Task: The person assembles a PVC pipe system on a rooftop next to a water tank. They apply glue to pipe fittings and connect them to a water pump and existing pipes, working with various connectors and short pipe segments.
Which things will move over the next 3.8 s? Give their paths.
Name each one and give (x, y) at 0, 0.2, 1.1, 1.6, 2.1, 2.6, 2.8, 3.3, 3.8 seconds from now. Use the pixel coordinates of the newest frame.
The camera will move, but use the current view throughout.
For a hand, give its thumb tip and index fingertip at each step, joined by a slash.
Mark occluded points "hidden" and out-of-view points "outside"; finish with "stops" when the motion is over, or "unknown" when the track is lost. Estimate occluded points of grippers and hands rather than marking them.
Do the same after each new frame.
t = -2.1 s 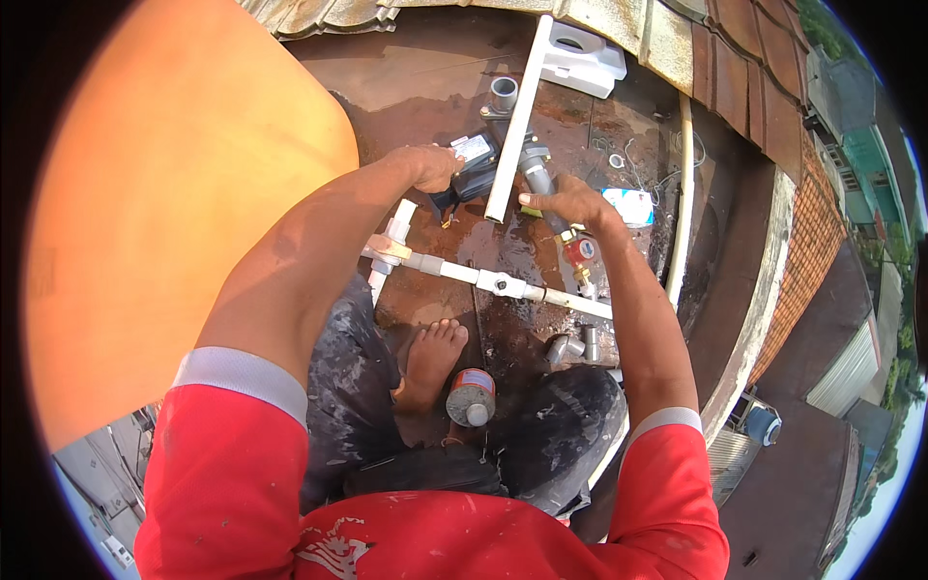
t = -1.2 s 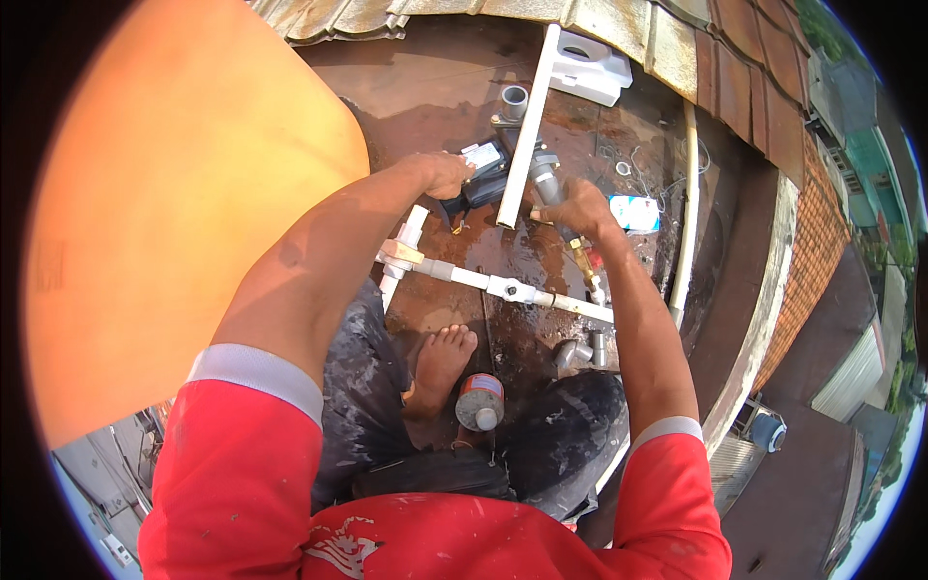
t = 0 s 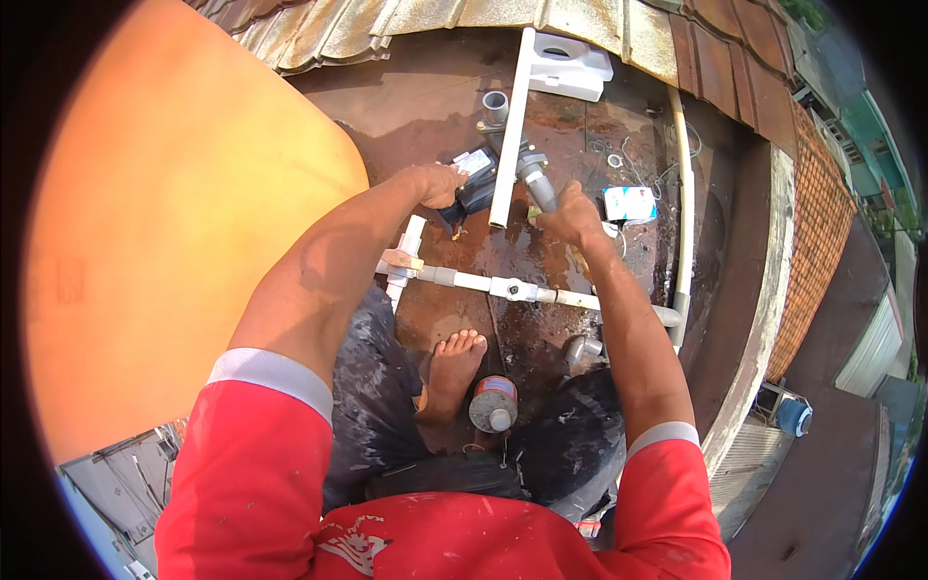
grey PVC pipe with brass and red flow switch: (561, 226) (561, 221) (556, 218) (557, 221) (562, 222) (582, 223) (605, 207) (600, 221) (578, 215)
left hand: (438, 191)/(466, 178) (433, 192)/(461, 179) (437, 143)/(432, 112) (437, 107)/(427, 76) (440, 91)/(421, 62) (442, 85)/(421, 58) (489, 88)/(477, 69) (596, 206)/(574, 224) (587, 226)/(562, 233)
right hand: (534, 218)/(562, 206) (529, 218)/(553, 202) (530, 210)/(549, 204) (535, 217)/(551, 211) (534, 218)/(551, 210) (567, 232)/(584, 207) (579, 199)/(593, 193) (646, 172)/(598, 187) (625, 196)/(621, 185)

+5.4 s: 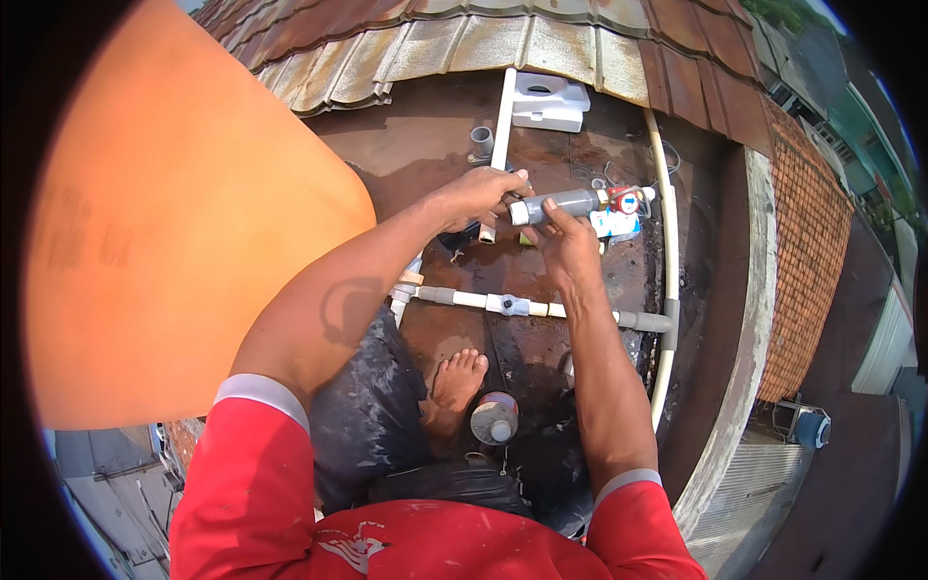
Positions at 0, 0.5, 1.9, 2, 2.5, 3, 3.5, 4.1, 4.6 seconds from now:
grey PVC pipe with brass and red flow switch: (583, 202) (601, 204) (594, 201) (597, 201) (608, 208) (625, 207) (673, 219) (671, 230) (607, 216)
left hand: (526, 174)/(531, 197) (541, 196)/(534, 211) (534, 201)/(531, 211) (536, 195)/(536, 207) (482, 138)/(484, 153) (454, 126)/(454, 142) (491, 198)/(478, 207) (518, 175)/(496, 161) (545, 163)/(526, 165)
right hand: (547, 201)/(546, 200) (568, 195)/(567, 194) (592, 192)/(577, 189) (592, 193)/(579, 190) (601, 197)/(590, 198) (616, 196)/(607, 196) (669, 203)/(660, 203) (662, 218)/(654, 218) (593, 219)/(585, 216)

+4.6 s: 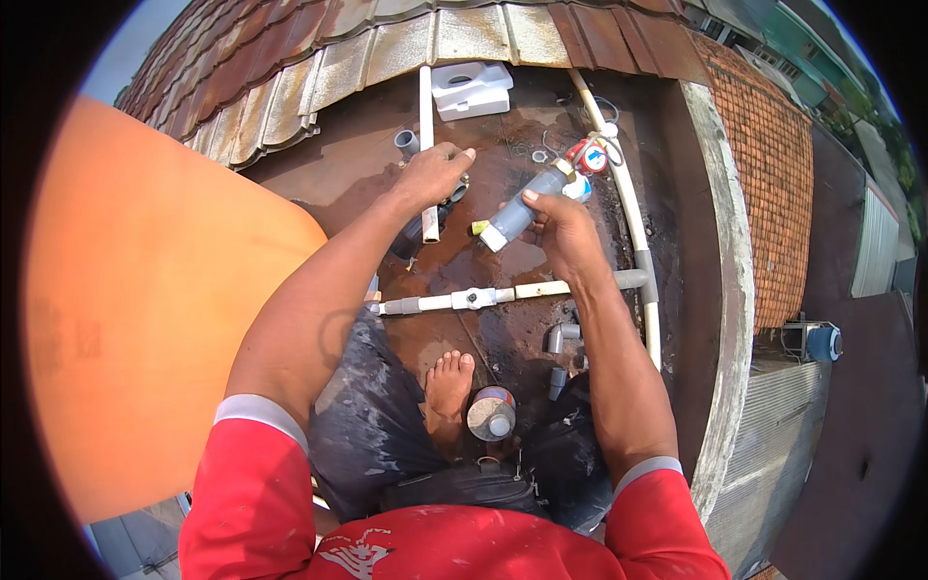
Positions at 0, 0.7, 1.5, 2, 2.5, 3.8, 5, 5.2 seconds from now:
grey PVC pipe with brass and red flow switch: (544, 186) (507, 196) (492, 179) (520, 249) (524, 418) (561, 335) (541, 353) (544, 348)
left hand: (471, 153)/(456, 159) (515, 162)/(521, 188) (500, 144)/(512, 161) (529, 228)/(544, 236) (408, 513)/(389, 447) (423, 529)/(388, 464) stops
right hand: (529, 193)/(523, 193) (493, 217)/(480, 212) (490, 204)/(468, 211) (491, 263)/(490, 259) (478, 430)/(491, 411) (534, 345)/(541, 331) (510, 360)/(519, 349) (512, 354)/(522, 344)

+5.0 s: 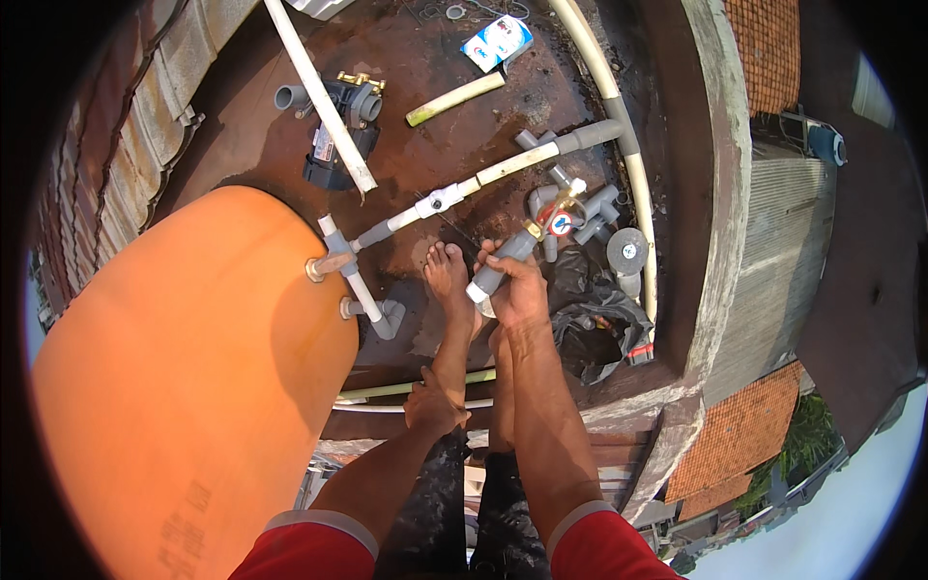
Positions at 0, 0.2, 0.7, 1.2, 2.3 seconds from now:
grey PVC pipe with brass and red flow switch: (523, 241) (524, 237) (524, 231) (524, 226) (527, 209)
right hand: (494, 260)/(500, 241) (495, 256)/(501, 236) (492, 247)/(501, 228) (493, 240)/(502, 221) (497, 221)/(504, 206)

